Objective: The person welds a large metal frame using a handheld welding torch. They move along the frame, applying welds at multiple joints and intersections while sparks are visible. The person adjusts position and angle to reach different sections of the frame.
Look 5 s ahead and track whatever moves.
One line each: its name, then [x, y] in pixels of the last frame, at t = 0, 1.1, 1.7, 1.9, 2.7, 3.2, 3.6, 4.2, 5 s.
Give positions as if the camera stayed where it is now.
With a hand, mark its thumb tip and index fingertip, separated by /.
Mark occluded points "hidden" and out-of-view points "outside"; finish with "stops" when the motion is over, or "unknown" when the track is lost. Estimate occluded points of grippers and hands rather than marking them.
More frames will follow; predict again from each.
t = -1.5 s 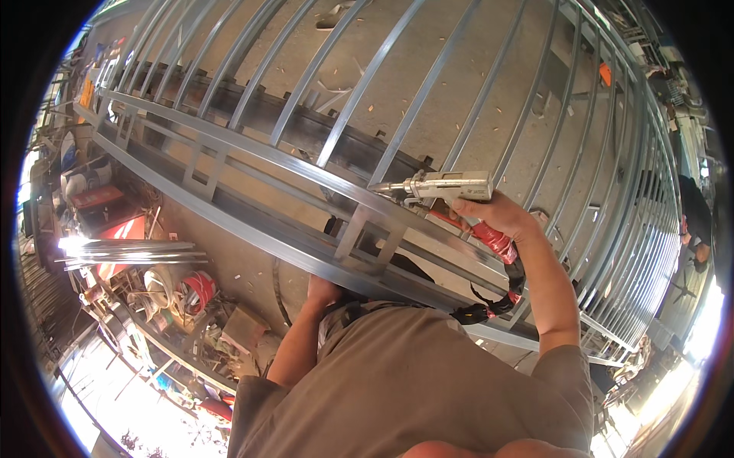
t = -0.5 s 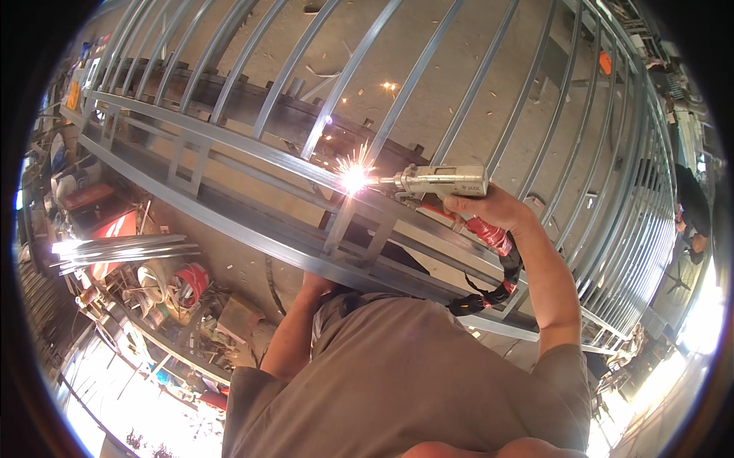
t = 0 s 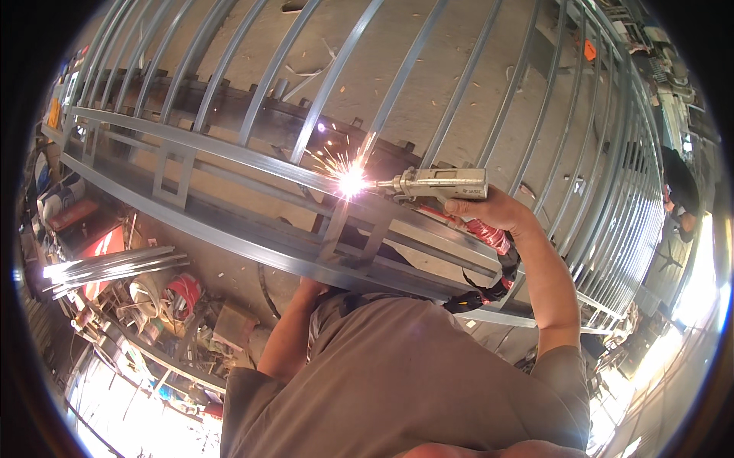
handheld welding torch with red-taped grip and cable: [443, 185] [391, 160] [402, 173] [403, 171] [406, 167] [404, 168] [408, 170] [438, 178] [441, 181]
left hand: [339, 267]/[333, 257] [372, 255]/[366, 245] [360, 270]/[351, 262] [355, 273]/[346, 266] [357, 269]/[348, 263] [355, 277]/[344, 272] [354, 286]/[344, 281] [370, 306]/[372, 297] [372, 304]/[373, 294]
right hand: [446, 207]/[437, 195] [387, 180]/[385, 170] [399, 195]/[395, 187] [401, 196]/[397, 185] [401, 195]/[397, 186] [403, 194]/[396, 185] [409, 196]/[406, 191] [437, 200]/[427, 192] [441, 202]/[428, 189]

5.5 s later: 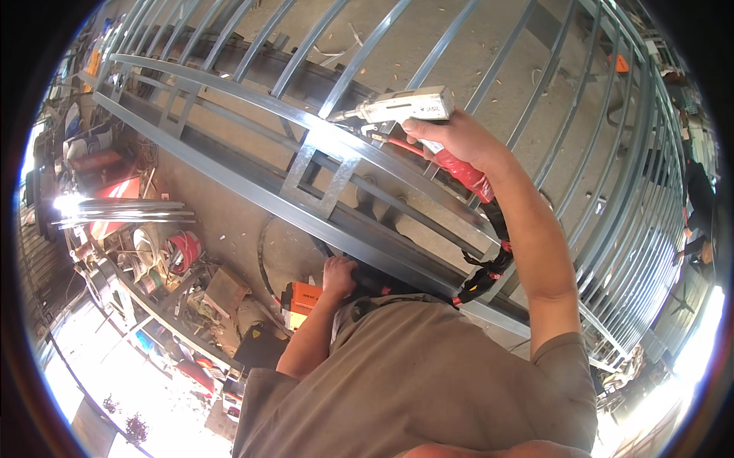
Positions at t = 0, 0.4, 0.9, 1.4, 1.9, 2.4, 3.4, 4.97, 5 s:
handheld welding torch with red-taped grip and cable: [405, 109] [396, 117] [393, 122] [392, 127] [387, 136] [386, 157] [437, 146] [464, 150] [464, 150]
left hand: [351, 277]/[356, 267] [352, 276]/[356, 267] [349, 275]/[353, 267] [346, 271]/[350, 263] [341, 268]/[345, 258] [344, 266]/[350, 258] [351, 256]/[353, 244] [382, 282]/[385, 257] [383, 282]/[385, 257]
right hand: [404, 123]/[405, 123] [389, 137]/[388, 122] [387, 141]/[385, 128] [387, 149]/[390, 134] [381, 162]/[386, 135] [380, 181]/[387, 140] [429, 168]/[442, 142] [466, 167]/[459, 156] [466, 167]/[459, 156]

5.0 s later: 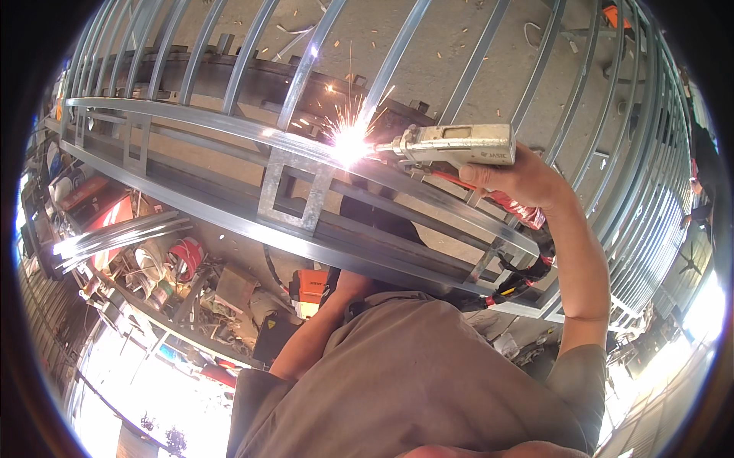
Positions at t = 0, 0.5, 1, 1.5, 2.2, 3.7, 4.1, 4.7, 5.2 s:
handheld welding torch with red-taped grip and cable: [456, 145] [462, 149] [496, 148] [463, 149] [378, 100] [388, 99] [409, 101] [513, 176] [508, 174]
right hand: [460, 173]/[451, 150] [466, 177]/[459, 152] [504, 176]/[493, 157] [469, 174]/[465, 155] [378, 119]/[381, 113] [391, 119]/[394, 123] [415, 122]/[412, 114] [520, 196]/[509, 185] [514, 198]/[502, 187]

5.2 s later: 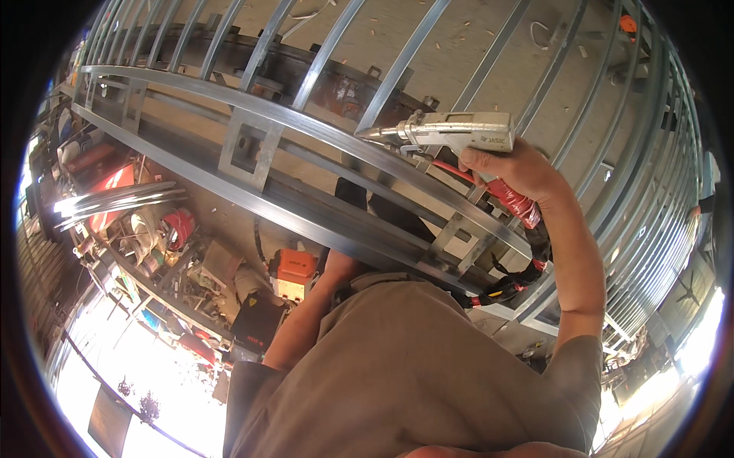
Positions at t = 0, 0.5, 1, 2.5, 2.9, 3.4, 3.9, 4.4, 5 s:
handheld welding torch with red-taped grip and cable: [458, 133] [457, 130] [461, 133] [530, 242] [412, 290] [427, 342] [395, 373] [90, 159] [59, 141]
left hand: [372, 252]/[370, 236] [376, 244]/[377, 231] [379, 251]/[378, 236] [348, 242]/[347, 223] [299, 235]/[299, 221] [264, 206]/[267, 200] [206, 172]/[213, 164] [124, 115]/[128, 115] [161, 156]/[166, 154]
right hand: [460, 157]/[455, 151] [459, 156]/[447, 138] [463, 156]/[455, 144] [511, 291]/[517, 263] [375, 324]/[405, 287] [385, 344]/[418, 329] [341, 361]/[361, 338] [95, 190]/[90, 145] [62, 154]/[56, 131]

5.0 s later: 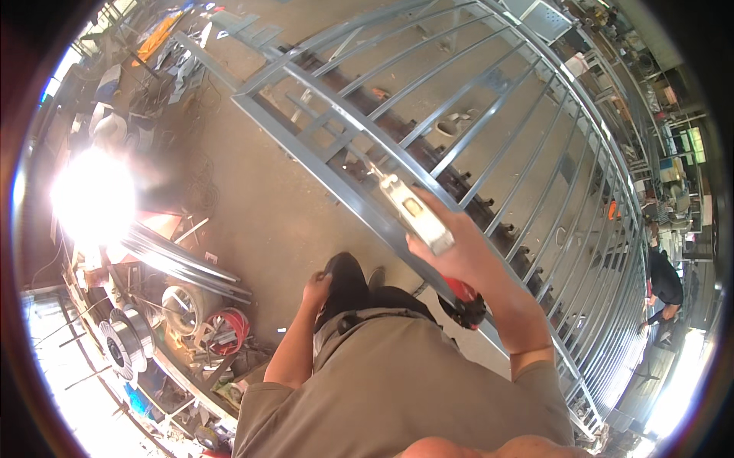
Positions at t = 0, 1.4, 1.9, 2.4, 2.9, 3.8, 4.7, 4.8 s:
handheld welding torch with red-taped grip and cable: [413, 212] [342, 142] [344, 142] [357, 162] [365, 170] [370, 174] [356, 137] [355, 138]
right hand: [411, 240]/[413, 186] [340, 162]/[349, 125] [341, 163]/[351, 126] [355, 181]/[364, 142] [363, 187]/[372, 151] [367, 194]/[377, 155] [356, 153]/[347, 147] [357, 153]/[346, 145]

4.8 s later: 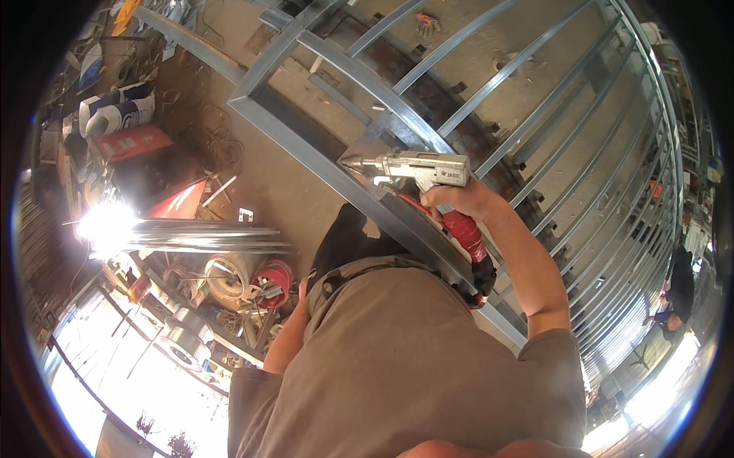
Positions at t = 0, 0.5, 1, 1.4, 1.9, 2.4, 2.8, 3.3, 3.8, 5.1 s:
handheld welding torch with red-taped grip and cable: [421, 169] [418, 172] [417, 174] [419, 176] [447, 189] [452, 210] [451, 210] [452, 212] [466, 218] outside
left hand: [317, 277]/[317, 278] [317, 277]/[316, 278] [317, 275]/[316, 276] [318, 274]/[316, 275] [318, 273]/[316, 273] [317, 271]/[314, 269] [315, 269]/[314, 267] [313, 266]/[312, 264] [311, 265]/[314, 265] [382, 289]/[389, 283]
right hand: [425, 201]/[408, 174] [422, 201]/[405, 172] [419, 205]/[402, 176] [421, 206]/[405, 185] [448, 220]/[435, 200] [456, 239]/[442, 216] [454, 240]/[441, 216] [455, 241]/[444, 221] [469, 247]/[457, 225] outside

